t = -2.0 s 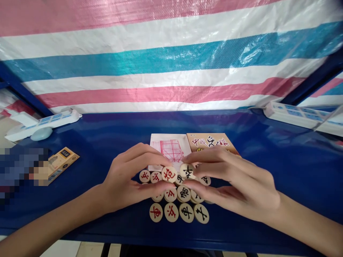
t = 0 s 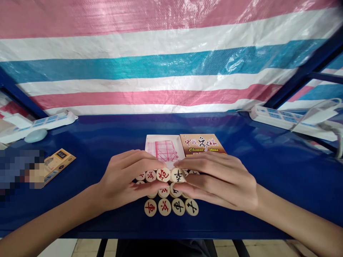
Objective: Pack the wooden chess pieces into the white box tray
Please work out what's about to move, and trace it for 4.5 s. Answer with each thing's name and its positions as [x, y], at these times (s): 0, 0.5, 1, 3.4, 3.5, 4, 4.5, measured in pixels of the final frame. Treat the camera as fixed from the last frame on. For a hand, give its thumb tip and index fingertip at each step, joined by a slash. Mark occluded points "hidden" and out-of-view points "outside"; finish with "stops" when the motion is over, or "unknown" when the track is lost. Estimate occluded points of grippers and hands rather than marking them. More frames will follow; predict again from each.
wooden chess piece with red 炮: [163, 174] [165, 193] [166, 212] [167, 206] stops
wooden chess piece with black 卒: [178, 176] [180, 193] [182, 211] [181, 207] stops
wooden chess piece with black 象: hidden [181, 164] [181, 164] [181, 164] [181, 164] [178, 161] [175, 157]

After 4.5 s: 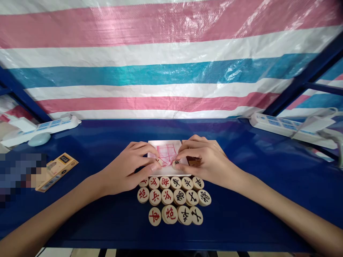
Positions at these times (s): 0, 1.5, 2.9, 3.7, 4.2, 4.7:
wooden chess piece with red 士: [158, 163] [164, 163] [165, 165] [166, 177] [167, 182] [167, 180]
wooden chess piece with black 象: [177, 163] [179, 163] [178, 167] [180, 179] stops
left hand: [155, 166]/[162, 172] [162, 167]/[169, 157] [164, 170]/[168, 160] [168, 184]/[169, 171] [170, 191]/[171, 175] [169, 188]/[170, 173]
right hand: [178, 167]/[177, 163] [182, 171]/[176, 159] [179, 177]/[178, 161] [181, 190]/[182, 174] [181, 194]/[182, 176] [181, 191]/[182, 173]

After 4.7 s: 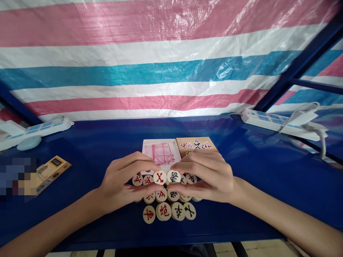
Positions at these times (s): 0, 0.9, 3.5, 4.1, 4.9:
wooden chess piece with red 士: [160, 178] [160, 177] [149, 214] stops
wooden chess piece with black 象: [174, 177] [174, 177] [190, 210] stops
right hand: [174, 188]/[174, 171] [173, 188]/[175, 171] [186, 153]/[182, 151] [169, 155]/[168, 152] [169, 153]/[169, 155]

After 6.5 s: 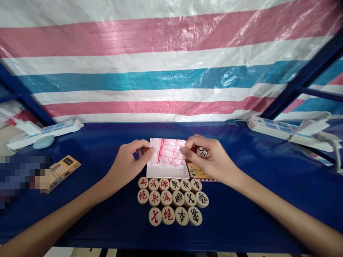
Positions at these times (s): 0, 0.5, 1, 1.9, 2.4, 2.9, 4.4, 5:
folded white board sheet with red grid: [167, 152] [167, 157] [166, 156] [167, 155] [166, 156] [169, 162] [171, 163] [169, 154]
left hand: [153, 151]/[152, 156] [151, 153]/[150, 161] [151, 153]/[150, 161] [152, 153]/[148, 160] [149, 153]/[149, 159] [153, 158]/[151, 165] [154, 158]/[151, 169] [148, 152]/[157, 158]
right hand: [182, 151]/[188, 157] [182, 152]/[189, 161] [183, 152]/[191, 162] [183, 155]/[190, 163] [184, 155]/[192, 162] [188, 157]/[196, 166] [188, 158]/[199, 171] [193, 157]/[186, 162]

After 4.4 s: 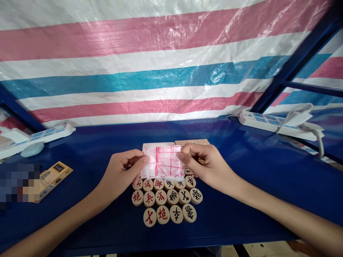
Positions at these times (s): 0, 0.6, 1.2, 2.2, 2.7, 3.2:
folded white board sheet with red grid: [163, 161] [160, 152] [162, 152] [159, 157] [161, 158] [163, 158]
left hand: [148, 157]/[145, 169] [140, 152]/[150, 157] [147, 152]/[149, 144] [139, 154]/[151, 158] [139, 154]/[148, 158] [138, 153]/[148, 157]
right hand: [181, 155]/[192, 167] [185, 153]/[179, 159] [177, 160]/[178, 131] [187, 153]/[177, 155] stops

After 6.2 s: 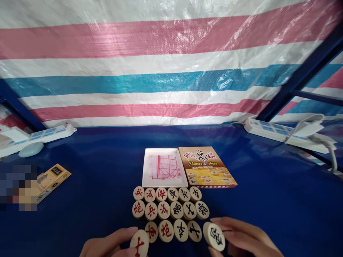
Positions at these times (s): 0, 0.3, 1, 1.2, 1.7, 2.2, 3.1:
wooden chess piece with red 士: hidden [146, 194] [158, 178] [157, 175] [163, 186] [164, 187] [151, 174]
wooden chess piece with black 象: hidden [205, 199] [181, 177] [182, 178] [178, 183] [178, 189] [178, 177]

